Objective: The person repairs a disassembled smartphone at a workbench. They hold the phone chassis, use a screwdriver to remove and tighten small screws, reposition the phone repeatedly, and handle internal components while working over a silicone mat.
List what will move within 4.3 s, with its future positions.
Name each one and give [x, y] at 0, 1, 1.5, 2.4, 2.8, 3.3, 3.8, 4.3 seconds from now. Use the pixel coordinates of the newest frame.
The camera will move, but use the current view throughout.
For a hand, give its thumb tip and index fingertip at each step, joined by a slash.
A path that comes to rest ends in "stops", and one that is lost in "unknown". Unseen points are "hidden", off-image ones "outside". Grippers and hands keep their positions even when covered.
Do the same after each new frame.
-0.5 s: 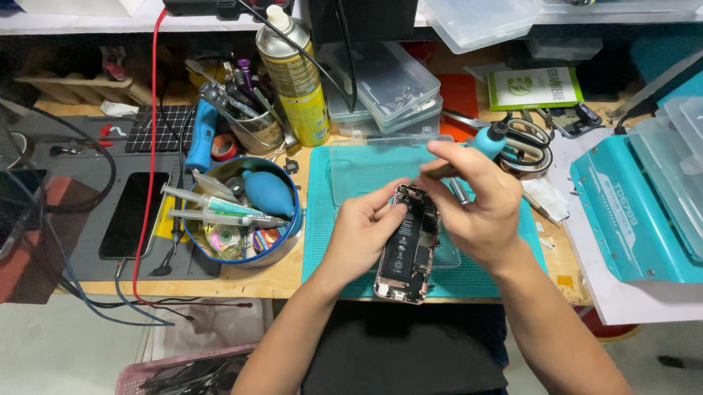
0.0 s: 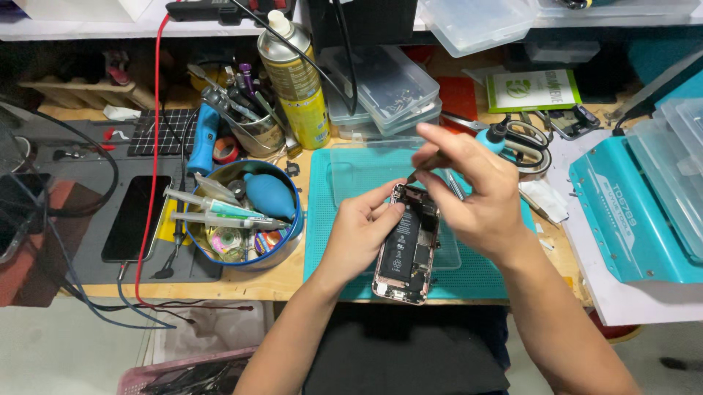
opened smartphone chassis: [408, 245] [407, 244] [398, 240] [352, 206] [376, 222] [389, 237] [388, 226] [392, 221]
brown precision screwdriver: [431, 167] [433, 159] [436, 160] [440, 203] [467, 179] [461, 188] [473, 189] [465, 200]
left hand: [401, 207]/[410, 180] [400, 206]/[410, 180] [391, 204]/[398, 177] [335, 180]/[339, 160] [369, 200]/[365, 173] [382, 212]/[379, 182] [384, 211]/[374, 180] [390, 212]/[375, 182]
right hand: [419, 174]/[425, 126] [412, 178]/[431, 115] [416, 177]/[450, 105] [427, 206]/[432, 202] [447, 186]/[448, 173] [446, 192]/[486, 156] [477, 181]/[455, 169] [466, 195]/[447, 186]

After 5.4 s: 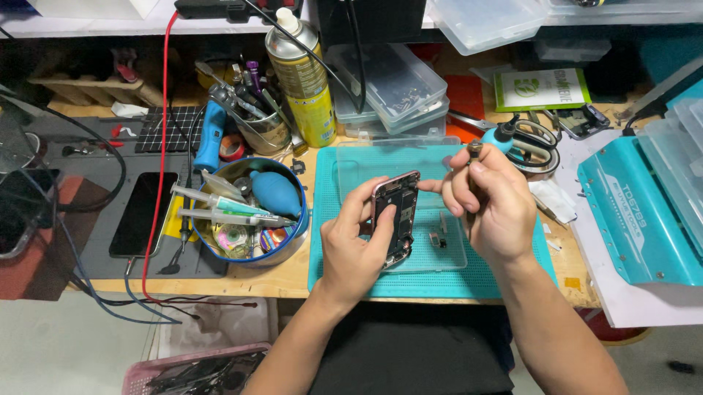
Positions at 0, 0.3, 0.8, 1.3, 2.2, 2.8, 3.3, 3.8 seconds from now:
opened smartphone chassis: [395, 219] [394, 218] [379, 219] [382, 228] stops
brown precision screwdriver: [473, 176] [476, 173] [477, 178] [473, 181] [450, 183] [452, 169] [454, 164] [447, 167]
left hand: [392, 209]/[383, 178] [389, 207]/[379, 175] [377, 191]/[374, 158] [380, 198]/[380, 167] stops
right hand: [478, 165]/[456, 163] [482, 162]/[461, 163] [488, 154]/[467, 166] [455, 186]/[488, 151] [431, 184]/[455, 152] [427, 188]/[442, 134] [434, 178]/[449, 114] [426, 181]/[443, 120]

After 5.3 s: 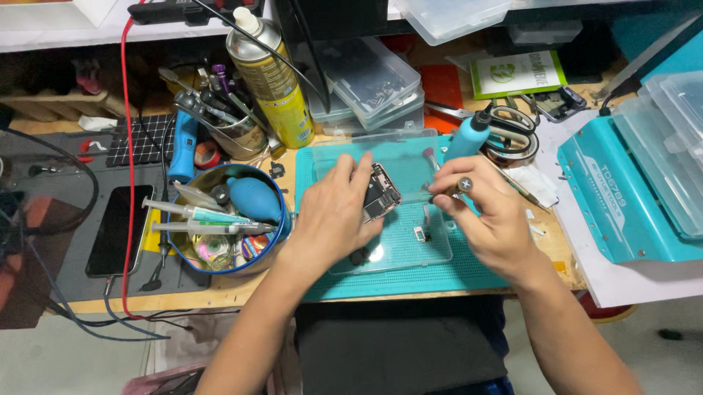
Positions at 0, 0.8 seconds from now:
opened smartphone chassis: [365, 199] [356, 212]
brown precision screwdriver: [451, 190] [443, 209]
left hand: [378, 223]/[366, 151] [380, 237]/[388, 174]
right hand: [442, 196]/[438, 188] [435, 213]/[442, 181]

